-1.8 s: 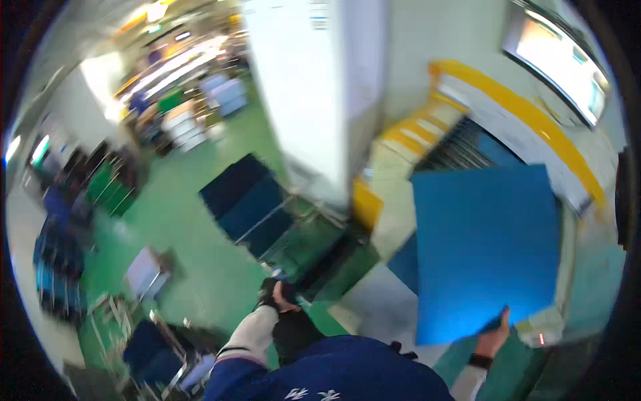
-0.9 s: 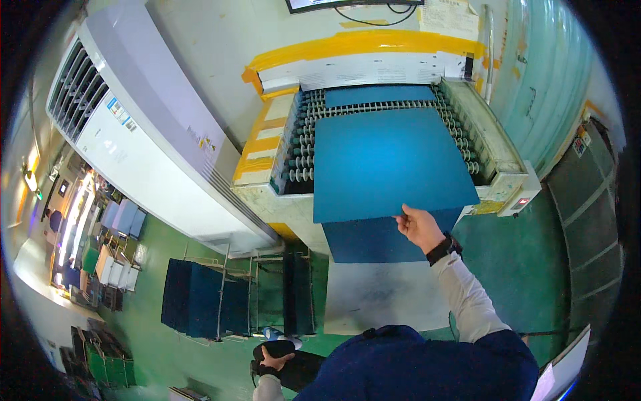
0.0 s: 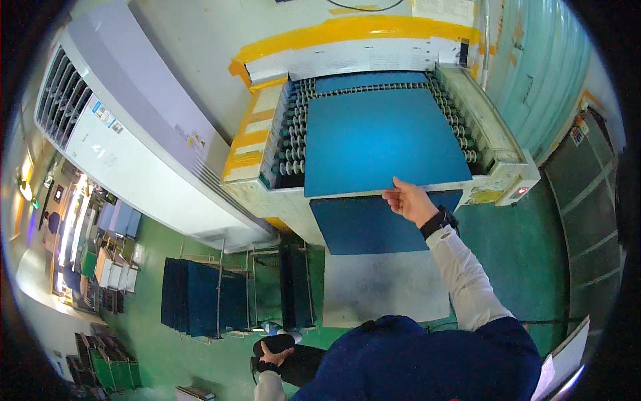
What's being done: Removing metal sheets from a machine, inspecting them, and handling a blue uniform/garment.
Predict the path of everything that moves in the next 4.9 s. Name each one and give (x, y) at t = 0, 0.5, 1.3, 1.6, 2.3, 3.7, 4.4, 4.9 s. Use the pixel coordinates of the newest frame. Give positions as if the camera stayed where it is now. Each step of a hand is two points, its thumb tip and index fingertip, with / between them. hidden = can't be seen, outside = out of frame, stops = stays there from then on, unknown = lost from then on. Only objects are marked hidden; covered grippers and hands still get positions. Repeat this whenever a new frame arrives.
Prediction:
blue metal sheet: (379, 223) (379, 223) (379, 223) (378, 226) (379, 238) (361, 234) (348, 239) (346, 259)
right hand: (395, 178)/(391, 189) (388, 204)/(392, 194) (392, 197)/(392, 196) (393, 198)/(392, 198) (384, 217)/(386, 214) (394, 286)/(395, 275) (388, 283)/(390, 274) (389, 277)/(390, 265)

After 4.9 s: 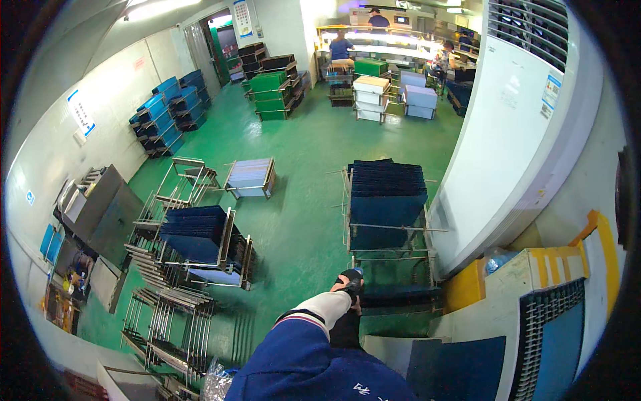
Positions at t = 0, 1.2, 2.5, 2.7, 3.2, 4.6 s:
blue metal sheet: (451, 373) (437, 390) outside outside outside (517, 400)
left hand: (359, 312)/(358, 280) (358, 312)/(362, 281) (345, 308)/(357, 274) (346, 309)/(356, 273) (344, 306)/(355, 272) (345, 312)/(353, 274)

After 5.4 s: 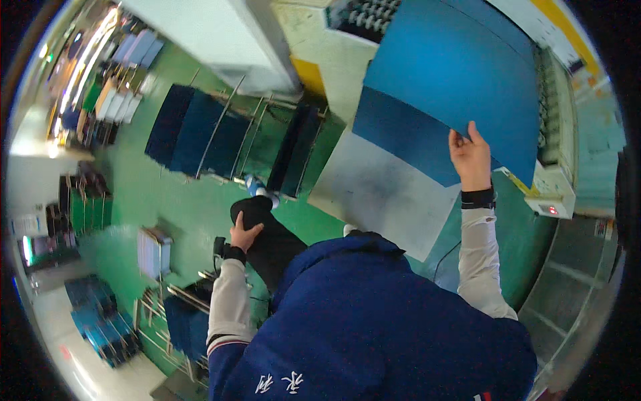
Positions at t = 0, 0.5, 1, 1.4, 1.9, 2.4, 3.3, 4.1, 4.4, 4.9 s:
blue metal sheet: (461, 85) (487, 53) stops
clear plastic bag: hidden hidden hidden (291, 33) (291, 33) (291, 33) (305, 35) (250, 102) (336, 159) (393, 227)
light blue garment: hidden hidden hidden (288, 40) (288, 40) (288, 40) (302, 31) (255, 98) (348, 156) (400, 220)
left hand: (262, 227)/(239, 210) (172, 239)/(179, 232) (85, 197)/(96, 179) (112, 110)/(130, 94) (187, 111)/(198, 109) (230, 159)/(237, 160) (229, 181)/(234, 182) (256, 135)/(259, 126) (308, 180)/(311, 175) (370, 247)/(375, 244)
right hand: (473, 124)/(467, 123) (451, 124)/(437, 122) (421, 76)/(408, 79) outside (196, 17)/(201, 22) (288, 53)/(296, 52) (316, 64)/(324, 59) (284, 125)/(282, 133) (373, 191)/(366, 198) (393, 251)/(380, 252)

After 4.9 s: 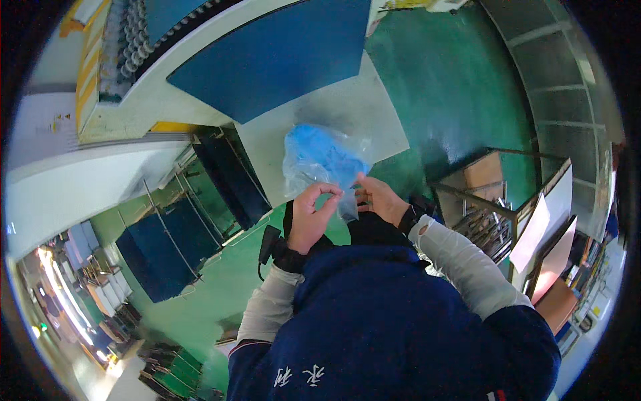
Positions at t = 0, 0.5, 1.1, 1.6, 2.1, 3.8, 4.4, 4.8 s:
clear plastic bag: (322, 168) (308, 175) (301, 183) (317, 205) (268, 224) (156, 105) (158, 84) (150, 84)
light blue garment: (322, 155) (313, 157) (310, 168) (306, 223) (268, 228) (211, 267) (214, 255) (211, 254)
left hand: (334, 199)/(335, 192) (313, 188)/(308, 175) (302, 196)/(294, 174) (274, 228)/(275, 221) (274, 255)/(269, 241) (219, 280)/(223, 272) (227, 274)/(224, 266) (220, 270)/(223, 265)
right hand: (362, 174)/(356, 185) (335, 201)/(334, 205) (322, 175)/(327, 165) (349, 161)/(349, 161) (300, 181)/(297, 187) (143, 89)/(151, 88) (149, 80)/(157, 64) (143, 88)/(150, 62)

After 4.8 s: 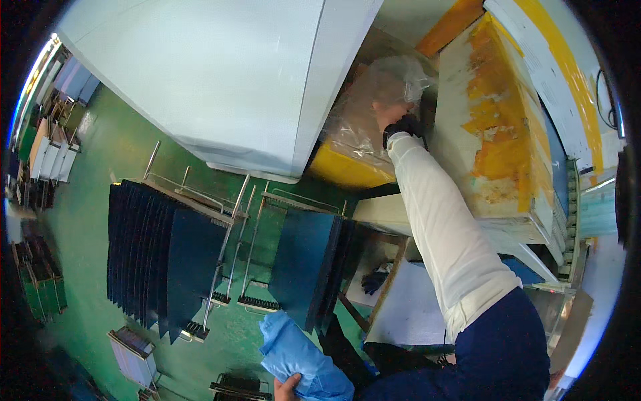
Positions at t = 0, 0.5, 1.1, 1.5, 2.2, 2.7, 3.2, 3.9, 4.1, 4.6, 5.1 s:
clear plastic bag: (381, 108) (373, 109) (377, 142) stops
light blue garment: (302, 361) (301, 359) (302, 355) (361, 372) outside outside outside outside outside outside outside
left hand: (296, 378)/(296, 370) (292, 376)/(299, 374) (300, 369)/(291, 352) (365, 390)/(340, 367) outside outside outside outside outside outside outside
right hand: (375, 102)/(415, 100) (365, 110)/(386, 104) (318, 239)/(320, 231) (374, 384)/(367, 355) (464, 373)/(442, 378) outside outside outside outside outside outside

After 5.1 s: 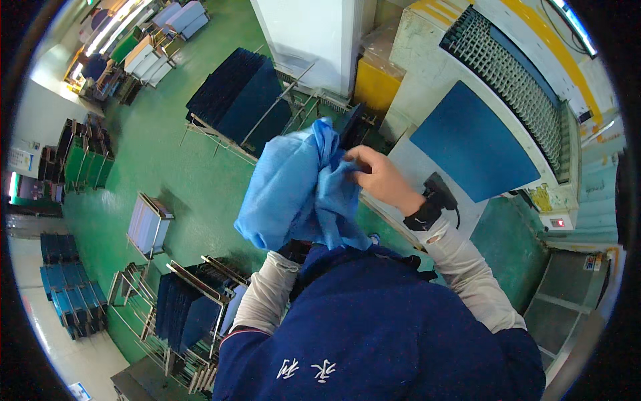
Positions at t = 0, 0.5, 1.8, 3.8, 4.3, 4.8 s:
light blue garment: (302, 188) (339, 187) (293, 250) (300, 296) (292, 280) (317, 218)
left hand: (309, 187)/(315, 170) (300, 178)/(319, 168) (254, 259)/(258, 240) (266, 351)/(238, 341) (223, 350)/(226, 344) (217, 296)/(220, 294)
right hand: (348, 173)/(346, 161) (403, 202)/(392, 196) (338, 188)/(330, 181) (334, 263)/(315, 258) (356, 213)/(357, 214) (393, 153)/(387, 149)

